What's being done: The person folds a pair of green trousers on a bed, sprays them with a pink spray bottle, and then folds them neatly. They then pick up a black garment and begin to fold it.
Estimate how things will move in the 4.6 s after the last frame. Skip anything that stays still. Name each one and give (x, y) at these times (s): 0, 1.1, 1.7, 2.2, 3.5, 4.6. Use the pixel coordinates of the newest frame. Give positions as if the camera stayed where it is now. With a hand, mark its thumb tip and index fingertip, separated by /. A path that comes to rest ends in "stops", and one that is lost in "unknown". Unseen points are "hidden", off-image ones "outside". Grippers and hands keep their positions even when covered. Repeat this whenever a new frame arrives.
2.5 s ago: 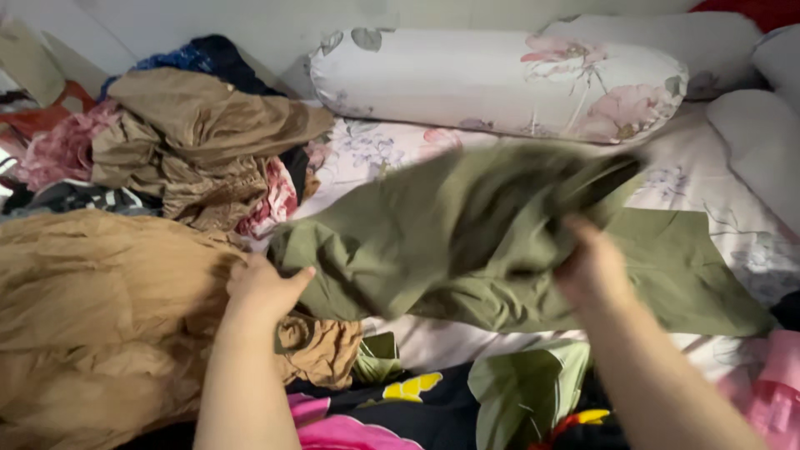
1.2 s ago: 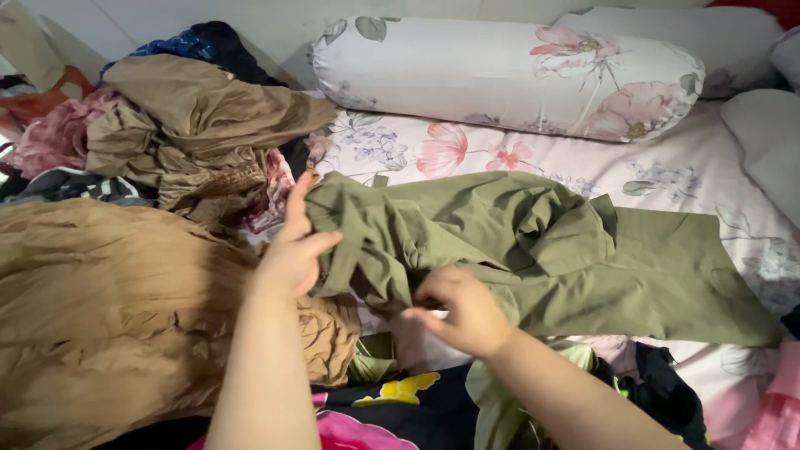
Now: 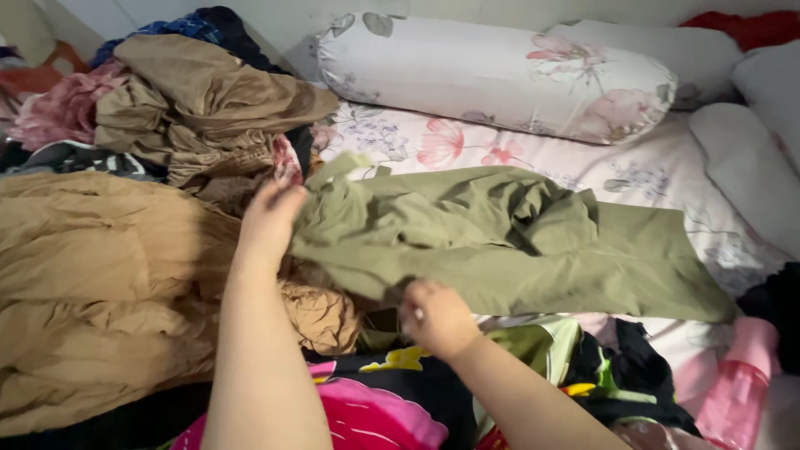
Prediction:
olive green trousers: (488, 244) (487, 255) (511, 246) (493, 240) (493, 252) (510, 260)
left hand: (310, 199)/(300, 189) (389, 246)/(385, 227) (428, 279)/(434, 270) (410, 236)/(408, 235) (365, 223)/(348, 221) (346, 249)/(338, 242)
right hand: (407, 315)/(409, 307) (519, 248)/(567, 210) (469, 255)/(454, 225) (722, 148)/(741, 129) (421, 234)/(419, 222) (430, 238)/(429, 223)

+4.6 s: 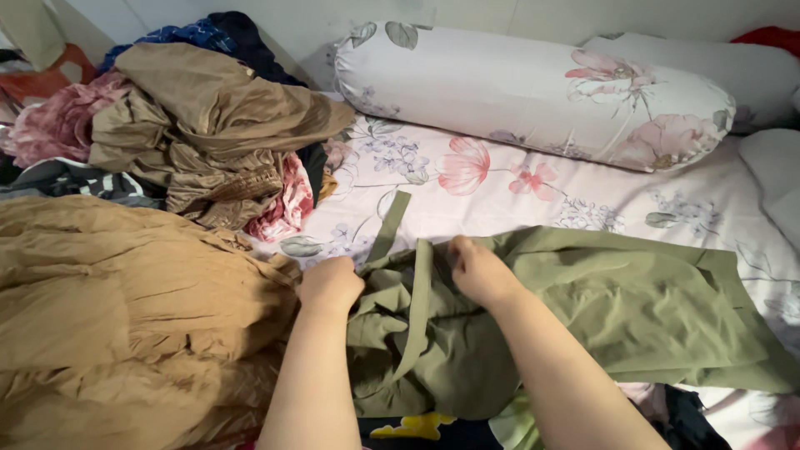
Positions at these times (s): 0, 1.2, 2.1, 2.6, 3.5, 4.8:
olive green trousers: (544, 306) (542, 310) (535, 306) (523, 287) (522, 294) (501, 289)
left hand: (356, 283)/(347, 273) (384, 273)/(349, 247) (351, 256)/(323, 228) (333, 231)/(321, 197) (385, 290)/(353, 261) (557, 282)/(556, 256)
right hand: (451, 275)/(450, 256) (433, 259)/(425, 255) (419, 257)/(426, 235) (433, 226)/(435, 200) (462, 297)/(473, 274) (703, 353)/(707, 328)

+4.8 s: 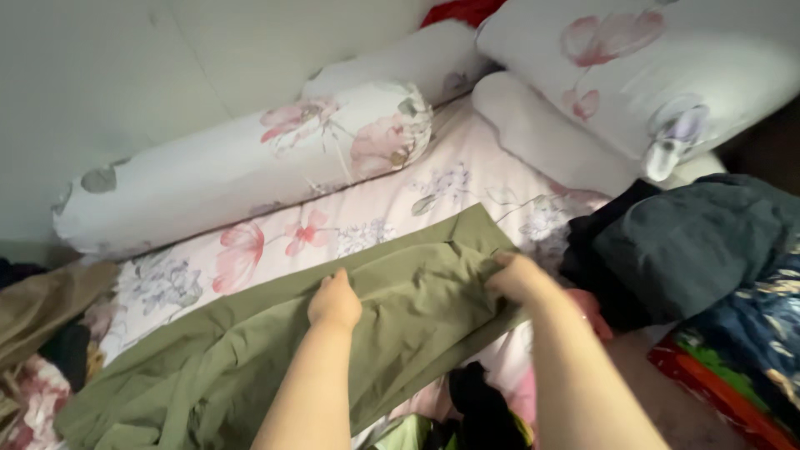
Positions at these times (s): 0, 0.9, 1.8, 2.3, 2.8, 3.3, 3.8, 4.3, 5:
olive green trousers: (294, 331) (306, 362) (303, 321) (304, 338) (313, 353) (314, 354) (288, 355) (300, 358) (270, 355)
left hand: (348, 293)/(343, 269) (328, 322)/(329, 305) (330, 358)/(321, 350) (340, 402)/(341, 396) (135, 417)/(98, 406) (144, 428)/(95, 403) (103, 413)/(93, 404) (90, 374)/(36, 364) (75, 358)/(47, 357)
right hand: (489, 285)/(491, 260) (478, 235)/(472, 246) (473, 273)/(507, 277) (530, 256)/(539, 247) (381, 326)/(386, 290) (380, 345)/(380, 301) (293, 378)/(282, 340) (252, 380)/(245, 346) (319, 257)/(319, 256)

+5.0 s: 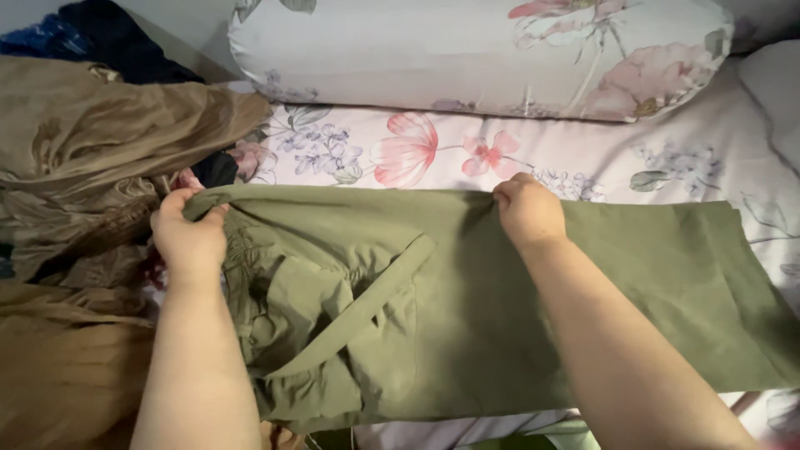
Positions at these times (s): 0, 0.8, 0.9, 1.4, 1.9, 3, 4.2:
left hand: (225, 205)/(199, 192) (387, 259)/(355, 217) (414, 291)/(386, 241) (462, 435)/(477, 368) outside/(523, 449) outside (409, 432)/(413, 399)
right hand: (500, 198)/(497, 196) (493, 269)/(502, 235) (489, 279)/(497, 237) (609, 354)/(639, 303) (786, 379)/outside (428, 363)/(435, 355) outside/(436, 406)

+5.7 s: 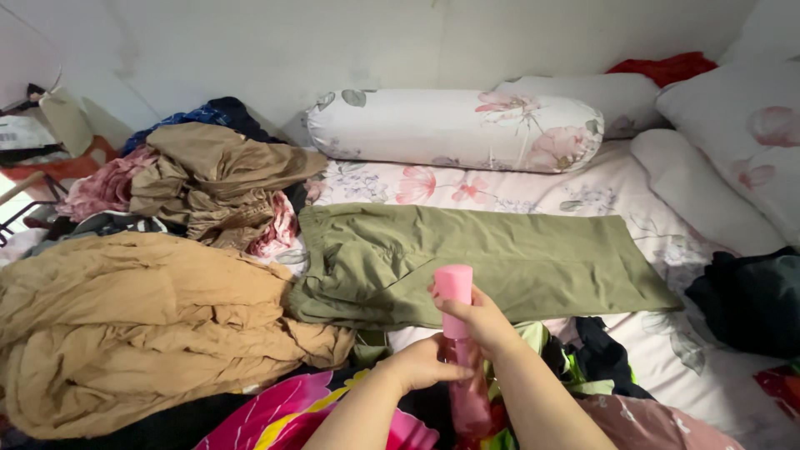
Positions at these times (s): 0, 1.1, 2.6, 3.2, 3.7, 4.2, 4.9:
pink spray bottle: (462, 347) (456, 314) (467, 348) (400, 294) (386, 302) (370, 321) (446, 308)
left hand: (470, 376)/(471, 349) (468, 341)/(461, 299) (483, 365)/(456, 312) (424, 299)/(401, 267) (394, 315)/(387, 287) (393, 318)/(388, 295) (453, 339)/(423, 278)
right hand: (443, 304)/(440, 294) (436, 320)/(435, 286) (434, 309)/(444, 304) (459, 282)/(442, 274) (475, 277)/(457, 279) (449, 292)/(438, 293) (439, 304)/(446, 285)

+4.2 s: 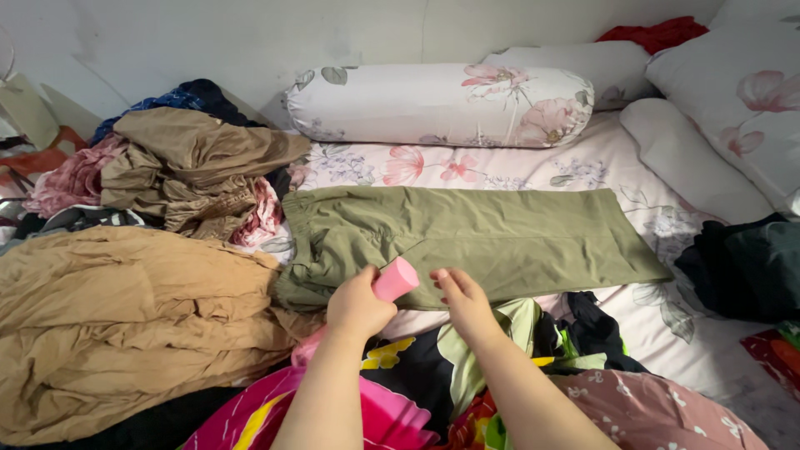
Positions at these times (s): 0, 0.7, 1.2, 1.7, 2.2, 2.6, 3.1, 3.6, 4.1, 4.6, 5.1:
pink spray bottle: (362, 306) (439, 291) (479, 292) (510, 268) (524, 257) (516, 259) (524, 294) (521, 283) (529, 283) (506, 303) (496, 306)
left hand: (386, 302)/(380, 279) (447, 321)/(416, 261) (485, 357)/(466, 316) (480, 344)/(471, 312) (435, 286)/(452, 291) (431, 286)/(445, 291) (424, 287)/(434, 291) stops
right hand: (443, 273)/(432, 275) (432, 286)/(439, 267) (478, 257)/(478, 231) (527, 238)/(517, 216) (516, 258)/(525, 206) (493, 265)/(507, 210) (497, 276)/(501, 259) (503, 277)/(500, 251) (515, 275)/(510, 248) (491, 288)/(486, 265) (475, 288)/(472, 269)

